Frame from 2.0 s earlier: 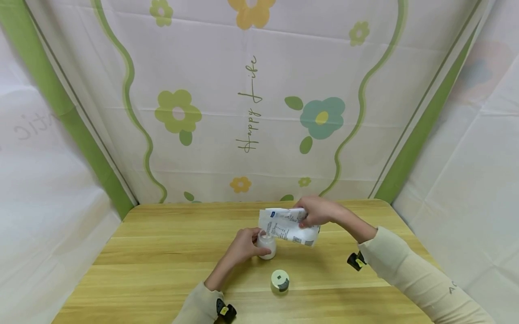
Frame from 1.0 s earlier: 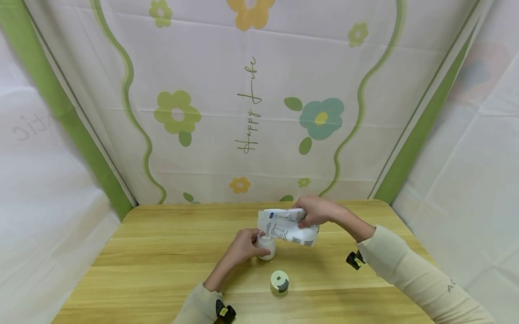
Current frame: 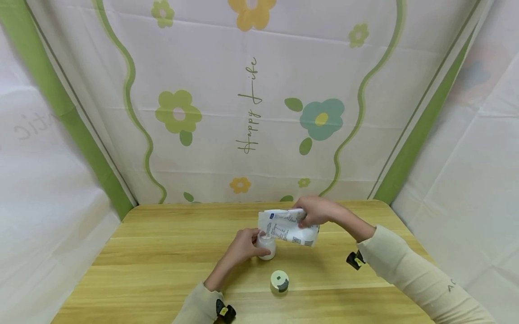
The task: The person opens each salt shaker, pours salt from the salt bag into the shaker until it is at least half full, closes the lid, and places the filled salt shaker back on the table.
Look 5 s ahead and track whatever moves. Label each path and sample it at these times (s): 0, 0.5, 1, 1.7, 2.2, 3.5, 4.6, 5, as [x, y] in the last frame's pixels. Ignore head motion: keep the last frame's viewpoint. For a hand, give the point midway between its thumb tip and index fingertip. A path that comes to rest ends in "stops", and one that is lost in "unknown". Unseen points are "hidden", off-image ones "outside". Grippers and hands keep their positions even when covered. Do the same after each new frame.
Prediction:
white printed salt bag: [288, 227] [289, 227] [290, 229] [291, 233] [290, 241] [321, 228] [318, 237] [324, 239]
right hand: [297, 226] [297, 227] [299, 227] [303, 235] [299, 243] [323, 229] [322, 238] [329, 236]

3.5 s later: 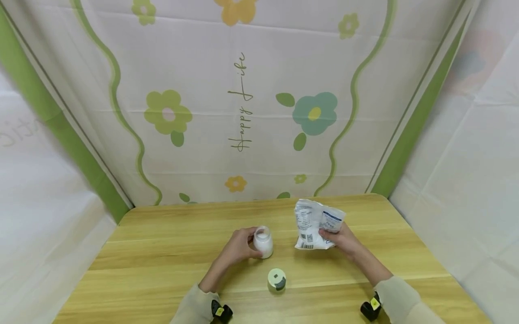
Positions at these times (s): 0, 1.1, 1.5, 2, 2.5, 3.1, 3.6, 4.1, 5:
white printed salt bag: [317, 225] [314, 234] [321, 236] [323, 230] [321, 237] [320, 235] [320, 233] [319, 230] [319, 229]
right hand: [319, 226] [319, 235] [325, 232] [329, 225] [324, 240] [325, 240] [324, 236] [327, 231] [330, 227]

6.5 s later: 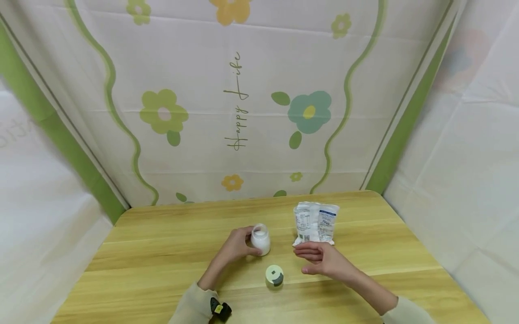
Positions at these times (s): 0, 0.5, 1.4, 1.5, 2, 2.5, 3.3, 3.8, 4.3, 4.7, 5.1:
pale green and gray shaker lid: [274, 275] [274, 275] [275, 275] [275, 274] [278, 267] [278, 262] [278, 237] [275, 225] [270, 223] [267, 223] [265, 225]
right hand: [300, 260] [284, 270] [274, 279] [274, 279] [278, 271] [276, 266] [275, 239] [273, 226] [267, 223] [265, 224] [263, 225]

